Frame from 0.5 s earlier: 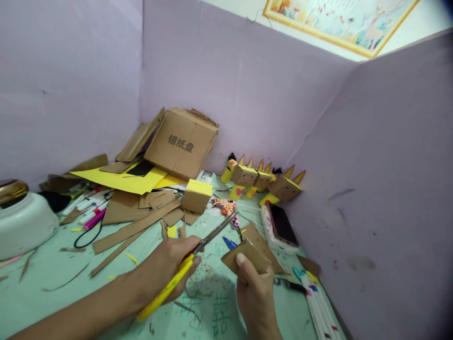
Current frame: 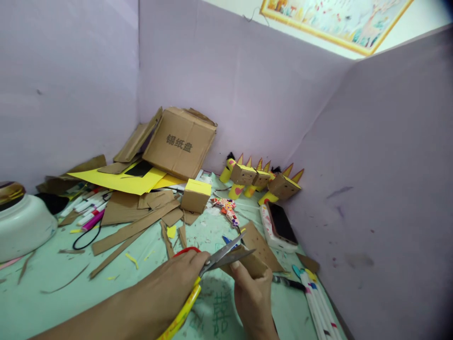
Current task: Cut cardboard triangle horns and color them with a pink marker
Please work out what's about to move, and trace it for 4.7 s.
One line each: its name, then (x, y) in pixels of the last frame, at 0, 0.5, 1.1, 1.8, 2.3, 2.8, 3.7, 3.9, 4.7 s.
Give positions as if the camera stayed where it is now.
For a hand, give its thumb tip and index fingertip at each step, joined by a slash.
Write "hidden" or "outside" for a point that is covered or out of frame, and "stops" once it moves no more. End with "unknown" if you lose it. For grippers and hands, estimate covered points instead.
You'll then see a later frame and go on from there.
scissors with red and yellow handles: (200, 275) (199, 275) (201, 275) (198, 274) (193, 256) (180, 240) (182, 242) (184, 249) (192, 268)
small brown cardboard piece: (246, 262) (245, 262) (244, 264) (239, 260) (214, 276) (211, 250) (242, 236) (256, 233) (238, 244)
left hand: (185, 298)/(215, 263) (186, 295)/(210, 269) (181, 303)/(205, 272) (194, 287)/(202, 280) (194, 277)/(204, 255) (202, 249)/(195, 231) (200, 241)/(196, 247) unknown
right hand: (232, 258)/(231, 251) (231, 260)/(225, 257) (231, 262)/(228, 261) (230, 257)/(232, 248) (197, 288)/(207, 294) (206, 273)/(202, 250) (238, 248)/(240, 247) (252, 245)/(256, 248) (234, 254)/(233, 253)

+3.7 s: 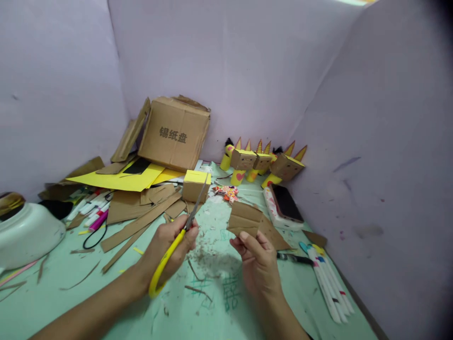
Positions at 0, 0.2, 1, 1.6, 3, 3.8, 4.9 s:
scissors with red and yellow handles: (183, 232) (187, 238) (197, 255) (195, 254) (192, 249) (192, 250) (190, 258)
small brown cardboard piece: (244, 220) (257, 215) (240, 228) (238, 230) (230, 233) (228, 232) (226, 245)
right hand: (240, 232)/(243, 231) (255, 228)/(259, 230) (237, 238)/(235, 237) (235, 243)/(233, 237) (229, 248)/(226, 247) (227, 247)/(223, 241) (222, 250)/(219, 247)

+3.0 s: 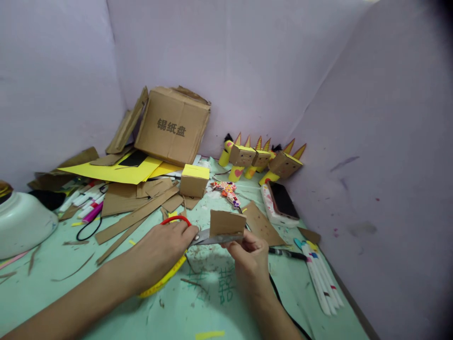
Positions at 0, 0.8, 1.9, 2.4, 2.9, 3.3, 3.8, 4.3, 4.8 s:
scissors with red and yellow handles: (188, 243) (188, 244) (186, 252) (183, 256) (178, 227) (183, 233) (183, 235) (180, 237) (179, 237)
small brown cardboard piece: (227, 228) (225, 227) (223, 240) (223, 241) (224, 233) (218, 237) (211, 241) (212, 236) (214, 235)
left hand: (175, 244)/(193, 243) (178, 243)/(193, 244) (172, 248)/(188, 252) (173, 248)/(188, 252) (184, 228)/(185, 227) (199, 241)/(198, 229) (202, 246)/(197, 234) (204, 241)/(192, 232) (207, 244)/(190, 230)
right hand: (226, 243)/(223, 242) (224, 241)/(220, 235) (219, 244)/(216, 242) (218, 243)/(217, 240) (220, 238)/(219, 233) (216, 240)/(215, 235) (207, 245)/(204, 243) (214, 239)/(216, 231) (211, 239)/(213, 232)

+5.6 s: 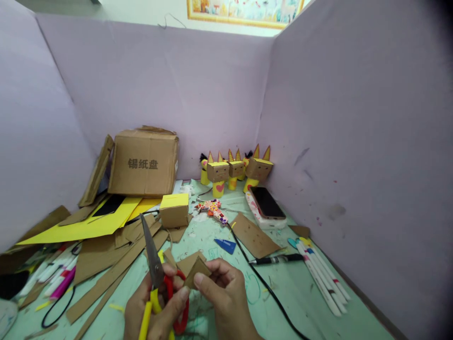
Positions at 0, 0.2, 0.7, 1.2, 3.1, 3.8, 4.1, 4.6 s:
scissors with red and yellow handles: (157, 286) (157, 287) (159, 289) (158, 290) (168, 295) (172, 290) (173, 288) (166, 289)
small brown cardboard piece: (197, 272) (198, 272) (199, 280) (197, 279) (216, 257) stops
left hand: (191, 285)/(172, 274) (188, 289)/(168, 273) (188, 289)/(173, 280) (185, 289)/(174, 279) (170, 303)/(185, 266) (167, 288)/(190, 269) (163, 291)/(188, 269) (160, 289)/(182, 279)
right hand: (196, 276)/(200, 272) (195, 278)/(200, 275) (201, 286)/(203, 278) (195, 286)/(198, 279) (219, 257)/(221, 251) stops

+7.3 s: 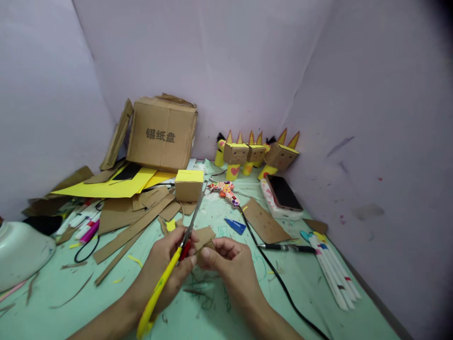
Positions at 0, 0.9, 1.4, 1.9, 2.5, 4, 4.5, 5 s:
scissors with red and yellow handles: (181, 247) (182, 241) (185, 251) (179, 254) (171, 256) hidden (182, 252) (182, 255)
small brown cardboard piece: (205, 253) (205, 243) (207, 251) (219, 239) (203, 250) (219, 234) (222, 237) (225, 240)
left hand: (201, 254)/(196, 244) (201, 247)/(195, 233) (205, 253)/(201, 242) unknown
right hand: (201, 250)/(203, 255) (214, 238)/(207, 240) (209, 245)/(208, 245) (222, 236)/(223, 233) (207, 251)/(206, 244) (223, 236)/(224, 232) (223, 237)/(222, 233) (224, 240)/(220, 239)

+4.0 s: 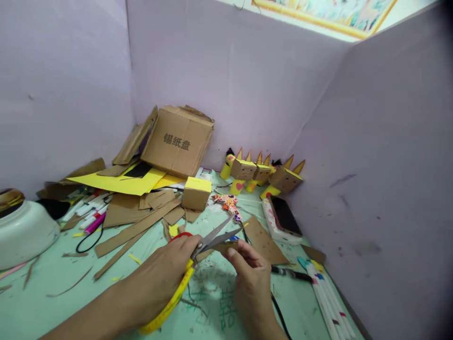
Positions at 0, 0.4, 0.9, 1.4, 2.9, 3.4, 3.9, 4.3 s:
scissors with red and yellow handles: hidden (189, 257) (188, 260) (189, 261) (174, 236) (170, 241) (165, 247) (165, 247)
small brown cardboard piece: (224, 246) (226, 249) (229, 252) (231, 252) (225, 243) (230, 242) (227, 245) (216, 251)
right hand: (228, 248)/(228, 244) (227, 249)/(227, 245) (228, 253)/(225, 251) (230, 254)/(226, 251) (233, 242)/(237, 236) (235, 240)/(240, 239) (230, 247)/(236, 246) (211, 257)/(213, 256)

